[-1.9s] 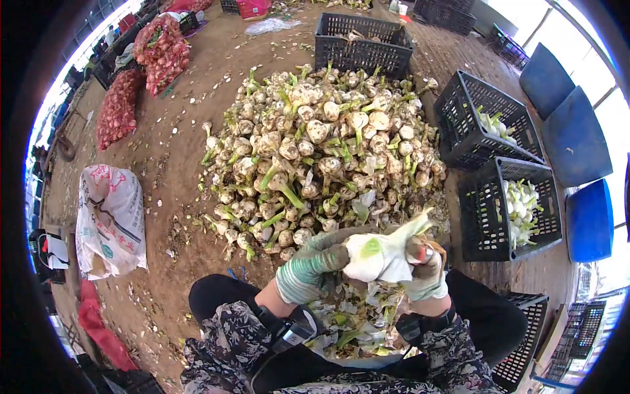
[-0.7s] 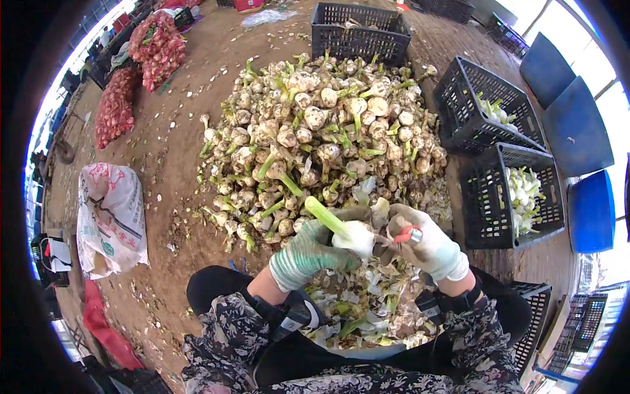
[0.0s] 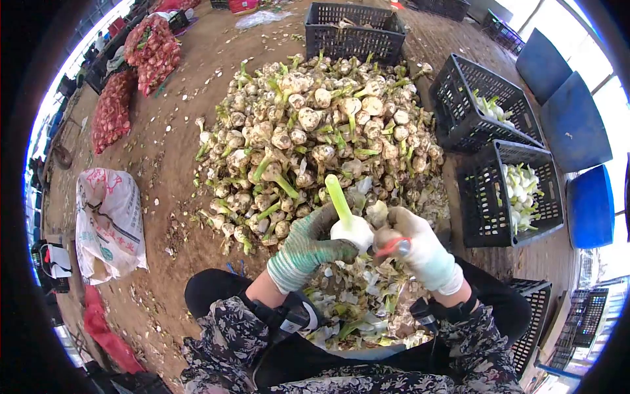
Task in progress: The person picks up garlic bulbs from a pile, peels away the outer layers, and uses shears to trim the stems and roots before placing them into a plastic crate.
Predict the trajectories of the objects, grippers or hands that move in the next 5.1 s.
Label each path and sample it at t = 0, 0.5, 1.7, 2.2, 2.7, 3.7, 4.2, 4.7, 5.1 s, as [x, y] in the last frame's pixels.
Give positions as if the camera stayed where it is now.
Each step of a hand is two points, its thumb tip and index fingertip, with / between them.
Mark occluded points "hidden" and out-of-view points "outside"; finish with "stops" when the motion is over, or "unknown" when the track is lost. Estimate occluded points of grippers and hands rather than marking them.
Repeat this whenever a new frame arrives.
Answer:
garlic bulb with long green stem: [351, 232] [354, 231] [359, 247] [357, 236] [357, 240] [354, 233] [350, 226] [342, 225] [347, 230]
red-handled cutting tool: [393, 246] [404, 217] [398, 255] [394, 254] [399, 246] [379, 261] [367, 258] [374, 253] [392, 233]
left hand: [355, 251]/[350, 206] [358, 251]/[357, 211] [353, 265]/[361, 220] [358, 258]/[355, 209] [358, 260]/[356, 212] [343, 244]/[355, 213] [347, 226]/[353, 206] [335, 214]/[339, 203] [335, 218]/[343, 212]
right hand: [382, 240]/[378, 227] [390, 216]/[386, 202] [387, 243]/[371, 224] [386, 247]/[385, 230] [394, 242]/[391, 230] [373, 249]/[384, 222] [358, 246]/[371, 214] [370, 240]/[380, 211] [383, 225]/[372, 220]

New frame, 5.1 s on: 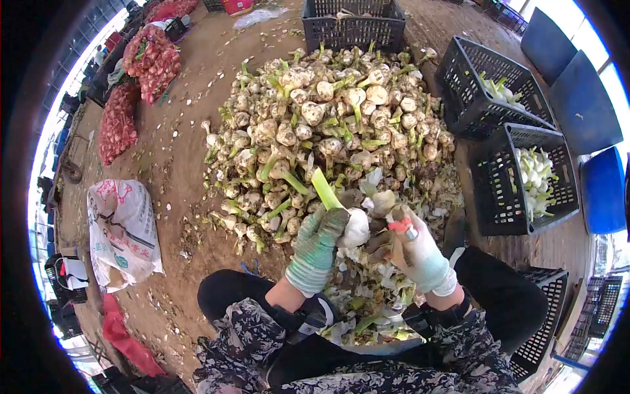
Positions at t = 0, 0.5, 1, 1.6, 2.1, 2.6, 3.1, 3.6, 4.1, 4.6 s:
garlic bulb with long green stem: [353, 227] [352, 226] [341, 226] [356, 215] [353, 217] [357, 214] [347, 226] [347, 225] [341, 235] [346, 241]
red-handled cutting tool: [402, 228] [386, 250] [390, 239] [404, 223] [388, 237] [383, 236] [380, 244] [357, 314] [369, 251] [374, 248]
left hand: [340, 215]/[349, 208] [344, 213]/[349, 205] [326, 205]/[347, 199] [346, 222]/[344, 200] [344, 222]/[343, 199] [342, 220]/[342, 199] [326, 208]/[340, 204] [329, 207]/[334, 207] [327, 209]/[332, 209] [336, 212]/[343, 211]
right hand: [391, 220]/[380, 215] [374, 239]/[380, 221] [383, 232]/[379, 213] [396, 217]/[383, 210] [391, 228]/[377, 198] [376, 227]/[374, 215] [373, 237]/[368, 207] [364, 289]/[361, 270] [356, 254]/[357, 233] [364, 246]/[356, 212]

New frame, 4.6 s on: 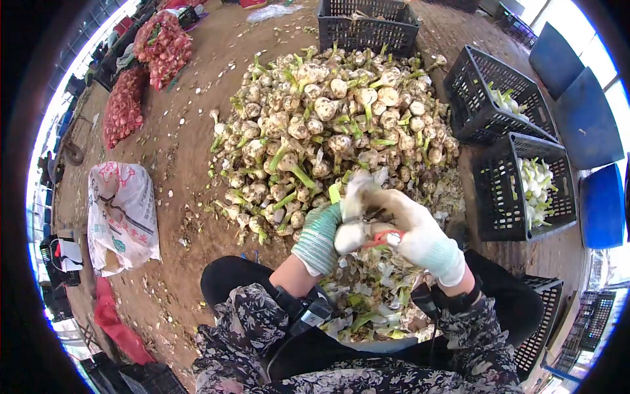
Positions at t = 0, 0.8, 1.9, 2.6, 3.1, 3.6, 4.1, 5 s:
garlic bulb with long green stem: [350, 235] [339, 216] [357, 222] [515, 81] hidden hidden hidden hidden
garlic bulb with green stem: [388, 96] [388, 96] [388, 96] [388, 96] [388, 109] [339, 201] [329, 210] [345, 202]
red-handled cutting tool: [385, 238] [379, 247] [403, 263] [400, 122] [388, 118] [339, 235] [364, 221] [382, 216]
left hand: [347, 203]/[354, 204] [317, 185]/[330, 188] [361, 190]/[364, 198] [361, 192]/[364, 185] [345, 179]/[348, 176] [295, 183]/[328, 176] [346, 235]/[302, 178] [363, 227]/[324, 166]
right hand: [375, 236]/[370, 203] [368, 250]/[371, 228] [396, 263]/[393, 229] [404, 119]/[405, 109] [386, 113]/[387, 95] [328, 226]/[357, 189] [346, 218]/[357, 175] [364, 201]/[368, 172]

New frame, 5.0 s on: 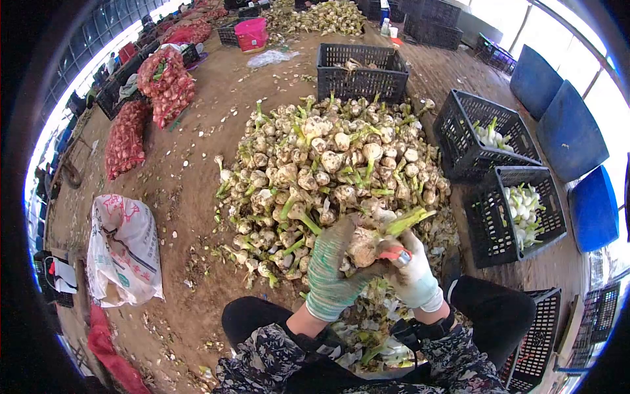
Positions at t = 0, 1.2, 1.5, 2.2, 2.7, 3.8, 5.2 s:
garlic bulb with green stem: [364, 246] [362, 246] [369, 271] [375, 270] [371, 266] [354, 264] [364, 284]
red-handled cutting tool: [396, 255] [412, 261] [438, 236] [409, 268] [400, 279] [377, 296] [395, 265]
left hand: [381, 265]/[350, 219] [362, 262]/[369, 235] [372, 293]/[375, 245] [383, 292]/[380, 247] [383, 286]/[377, 238] [328, 235]/[340, 222] [358, 265]/[344, 226]
right hand: [382, 244]/[381, 220] [411, 258]/[402, 239] [424, 241]/[417, 236] [400, 269]/[390, 254] [395, 267]/[397, 256] [365, 287]/[378, 258] [388, 262]/[388, 251]

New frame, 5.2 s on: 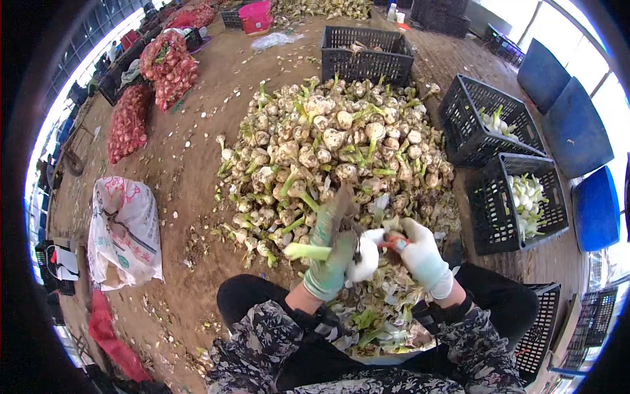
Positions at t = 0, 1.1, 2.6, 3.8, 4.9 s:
garlic bulb with green stem: [361, 259] [389, 251] hidden hidden hidden
garlic bulb with short green stem: [375, 130] [375, 130] [362, 215] [362, 211] [389, 219]
red-handled cutting tool: [394, 243] [398, 253] [393, 223] [394, 224] [423, 226]
left hand: [355, 238]/[342, 199] [324, 206]/[332, 200] [369, 232]/[347, 191] [366, 219]/[359, 196] [368, 221]/[382, 204]
right hand: [387, 240]/[387, 229] [396, 252]/[391, 237] [389, 212]/[380, 203] [389, 217]/[386, 205] [417, 223]/[412, 207]

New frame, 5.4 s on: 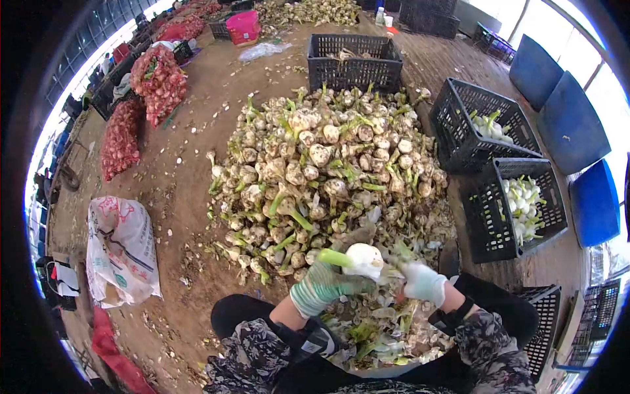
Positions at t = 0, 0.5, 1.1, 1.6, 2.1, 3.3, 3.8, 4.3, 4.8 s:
garlic bulb with short green stem: [363, 261] [368, 265] [355, 255] [349, 259] [329, 260] [348, 278] [351, 280] [337, 271] [330, 264]
red-handled cutting tool: [402, 292] [404, 270] [381, 283] [375, 272] [373, 276] [364, 262] [378, 291] [384, 291] [379, 289]
left hand: [371, 288]/[366, 238] [379, 285]/[368, 243] [366, 256]/[360, 232] [327, 235]/[335, 229] [304, 225]/[325, 219] [360, 264]/[355, 231] [348, 263]/[351, 243] [314, 229]/[347, 235] [310, 229]/[333, 230]
right hand: [399, 285]/[392, 253] [392, 263]/[386, 244] [371, 278]/[373, 260] [365, 264]/[369, 245] [365, 272]/[364, 249] [359, 258]/[363, 240] [374, 275]/[369, 262] [373, 278]/[374, 253] [365, 281]/[363, 267]

